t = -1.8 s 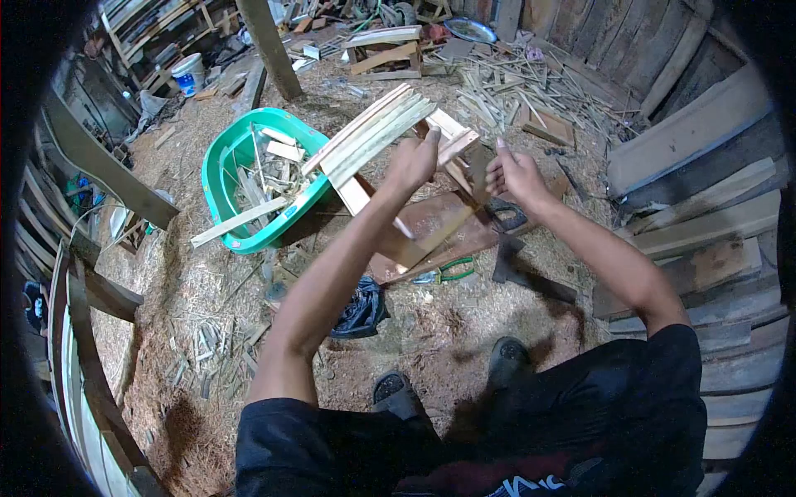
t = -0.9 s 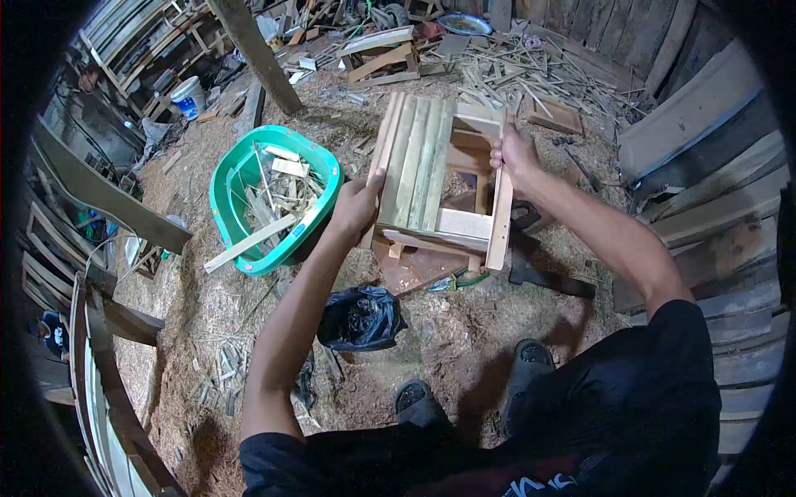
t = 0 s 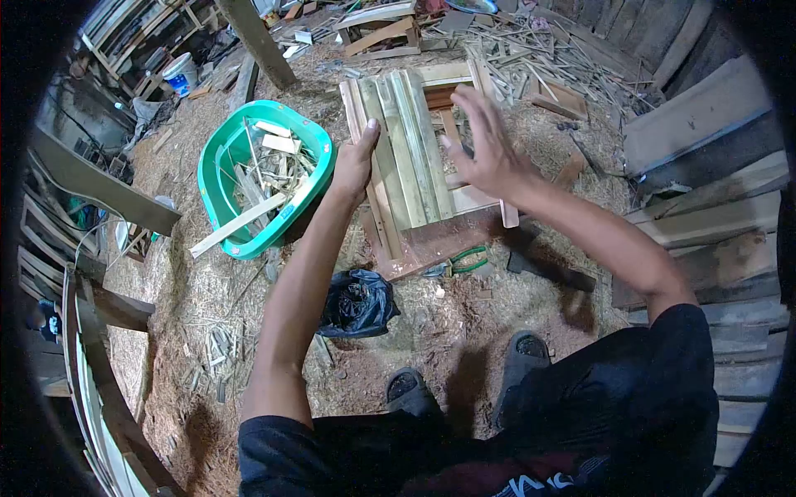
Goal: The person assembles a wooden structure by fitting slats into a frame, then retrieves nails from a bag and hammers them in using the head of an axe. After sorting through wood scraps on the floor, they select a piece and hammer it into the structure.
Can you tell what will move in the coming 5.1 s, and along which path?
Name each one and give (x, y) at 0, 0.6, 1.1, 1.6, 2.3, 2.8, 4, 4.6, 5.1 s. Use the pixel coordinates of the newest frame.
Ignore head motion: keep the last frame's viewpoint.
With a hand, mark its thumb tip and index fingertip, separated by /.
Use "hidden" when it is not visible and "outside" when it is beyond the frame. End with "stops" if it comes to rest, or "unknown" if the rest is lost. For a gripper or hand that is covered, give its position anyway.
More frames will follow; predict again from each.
slatted wooden crate frame: (429, 159) (422, 146) (425, 146) (427, 151) (428, 153) (424, 144) (417, 129) (418, 131) (424, 168)
left hand: (372, 120)/(389, 127) (385, 134)/(386, 143) (367, 133)/(389, 150) (359, 138)/(387, 149) (396, 156)/(395, 157) (363, 133)/(387, 142) (360, 123)/(373, 138) (356, 123)/(375, 127) (333, 114)/(363, 122)
right hand: (451, 136)/(465, 94) (425, 137)/(427, 144) (424, 139)/(425, 153) (424, 153)/(427, 164) (419, 166)/(424, 168) (426, 133)/(426, 149) (414, 103)/(416, 107) (463, 94)/(464, 114) (462, 74)/(445, 96)

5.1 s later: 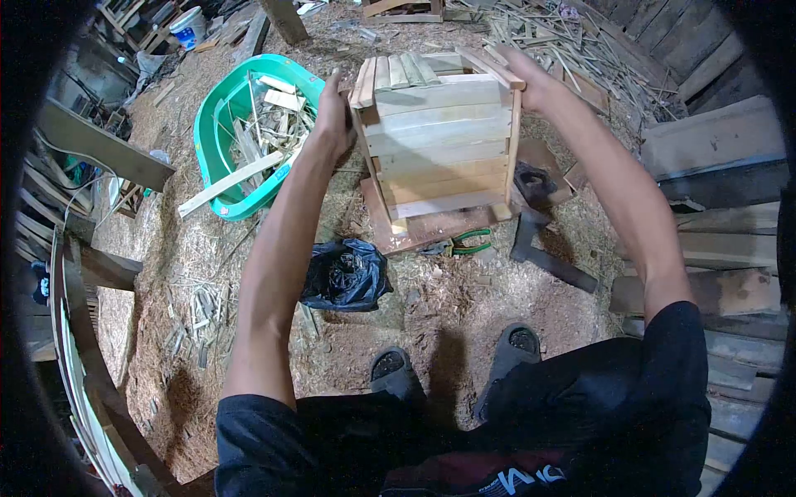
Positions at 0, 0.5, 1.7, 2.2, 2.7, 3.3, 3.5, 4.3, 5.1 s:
slatted wooden crate frame: (438, 139) (427, 128) (437, 131) (442, 141) (442, 142) (456, 147) (454, 146) (441, 144) (414, 155)
left hand: (343, 69)/(376, 81) (297, 30)/(351, 44) (348, 102)/(383, 114) (379, 115)/(389, 133) (389, 136)/(398, 145) (378, 124)/(409, 143) (387, 121)/(406, 135) (363, 108)/(392, 116) (315, 128)/(360, 126)
right hand: (492, 44)/(471, 65) (543, 7)/(485, 28) (515, 79)/(487, 94) (512, 105)/(493, 125) (509, 131)/(511, 134) (517, 160)/(515, 176) (510, 148)/(514, 157) (525, 107)/(493, 125) (499, 127)/(499, 104)

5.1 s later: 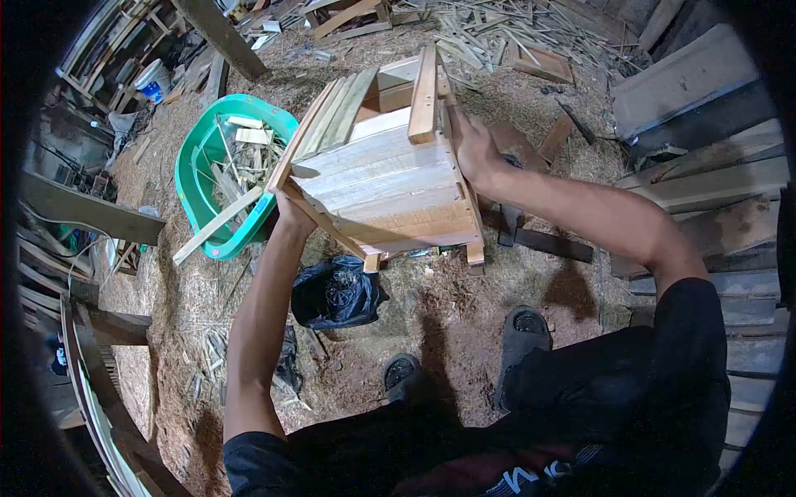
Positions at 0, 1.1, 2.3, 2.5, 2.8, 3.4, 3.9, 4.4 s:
slatted wooden crate frame: (379, 164) (423, 133) (390, 160) (398, 157) stops
left hand: (277, 159)/(320, 148) (290, 183)/(312, 183) (308, 169)/(332, 167) (308, 179)/(323, 175) (314, 270)/(316, 269) (328, 299)/(322, 291) (327, 308)/(321, 300) (323, 314)/(316, 306)
right hand: (445, 118)/(442, 95) (376, 125)/(415, 139) (393, 126)/(417, 132) (383, 142)/(389, 136) (357, 279)/(356, 274) (340, 280)/(338, 279) (344, 291)/(331, 283) (337, 288)/(325, 281)

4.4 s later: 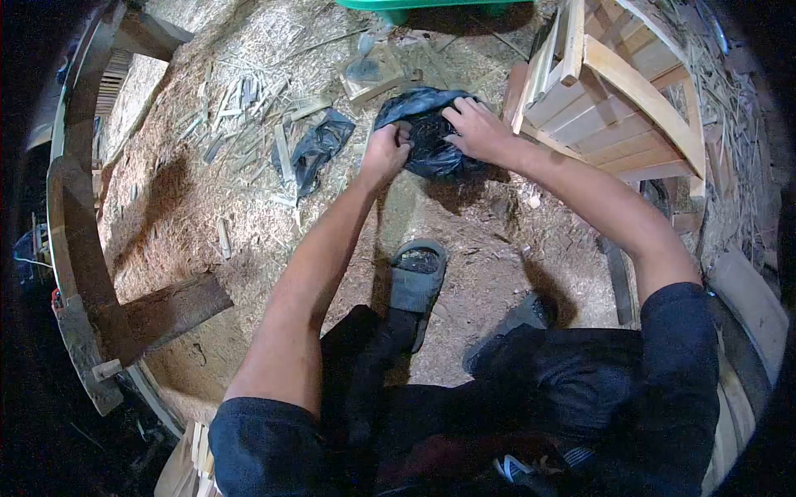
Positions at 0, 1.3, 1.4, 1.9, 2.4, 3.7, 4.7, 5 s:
left hand: (408, 144)/(406, 130) (421, 144)/(419, 113) (431, 155)/(444, 120) (428, 155)/(434, 135) (435, 153)/(437, 133) (440, 145)/(437, 131) stops
right hand: (451, 134)/(447, 117) (463, 119)/(459, 105) (466, 125)/(461, 114) (468, 110)/(464, 102) (465, 118)/(465, 113) (464, 126)/(461, 120) (458, 106)/(459, 110) (459, 109)/(459, 111)

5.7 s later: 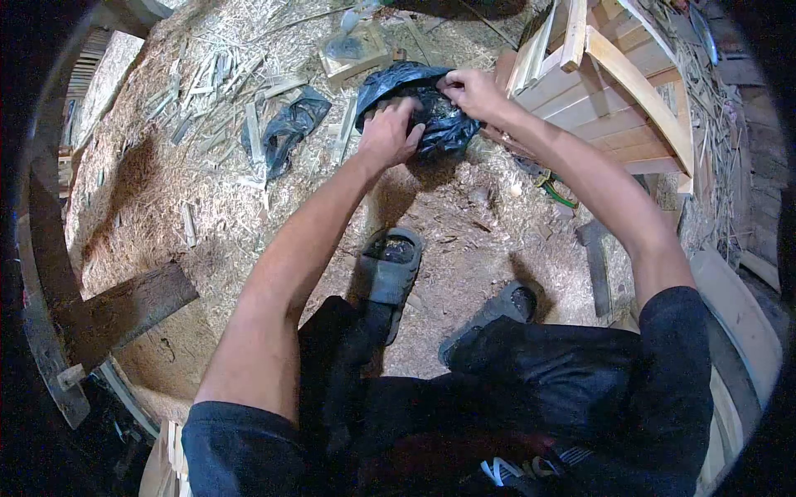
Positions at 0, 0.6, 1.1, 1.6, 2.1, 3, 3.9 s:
axe with dark handle: (595, 251) (595, 251) (595, 251) (595, 251) (616, 238) (662, 256) (706, 233)
small metal nail: hidden hidden (423, 95) (567, 145) (600, 236) (706, 149) (697, 175)
left hand: (420, 126)/(417, 110) (411, 106)/(403, 106) (411, 91)/(412, 84) (559, 145)/(562, 147) (605, 235)/(600, 240) (708, 153)/(706, 138) (701, 172)/(696, 161)
right hand: (447, 92)/(443, 88) (439, 92)/(434, 89) (427, 94)/(422, 102) (576, 157)/(559, 161) (609, 251)/(612, 250) (641, 267)/(652, 251) (705, 209)/(700, 210)

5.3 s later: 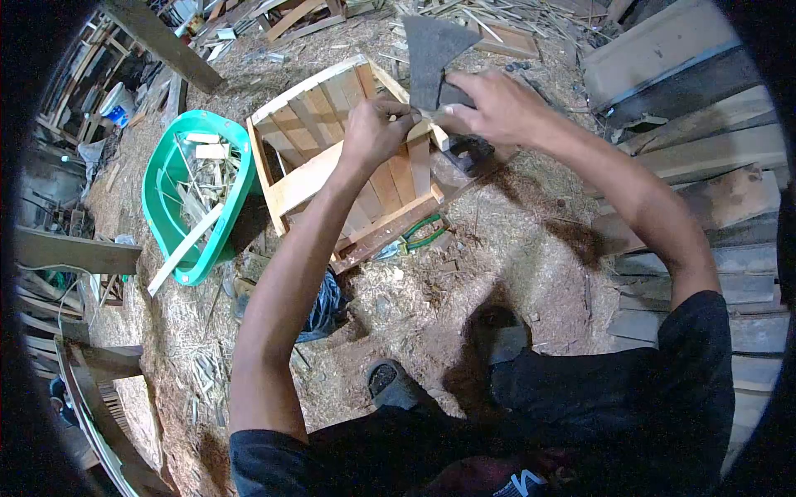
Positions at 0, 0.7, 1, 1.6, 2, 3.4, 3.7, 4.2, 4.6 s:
axe with dark handle: (443, 77) (437, 83) (442, 51) (460, 72) (436, 77) (433, 68) (431, 78) stops
left hand: (415, 118)/(412, 110) (414, 122)/(411, 115) (415, 119)/(412, 113) (411, 150)/(413, 117) stops
right hand: (453, 107)/(455, 84) (455, 115)/(457, 93) (451, 86)/(452, 61) (458, 102)/(461, 80) (445, 113)/(447, 89) (443, 101)/(447, 79) (444, 101)/(445, 78) (446, 105)/(445, 84) (444, 107)/(445, 85)

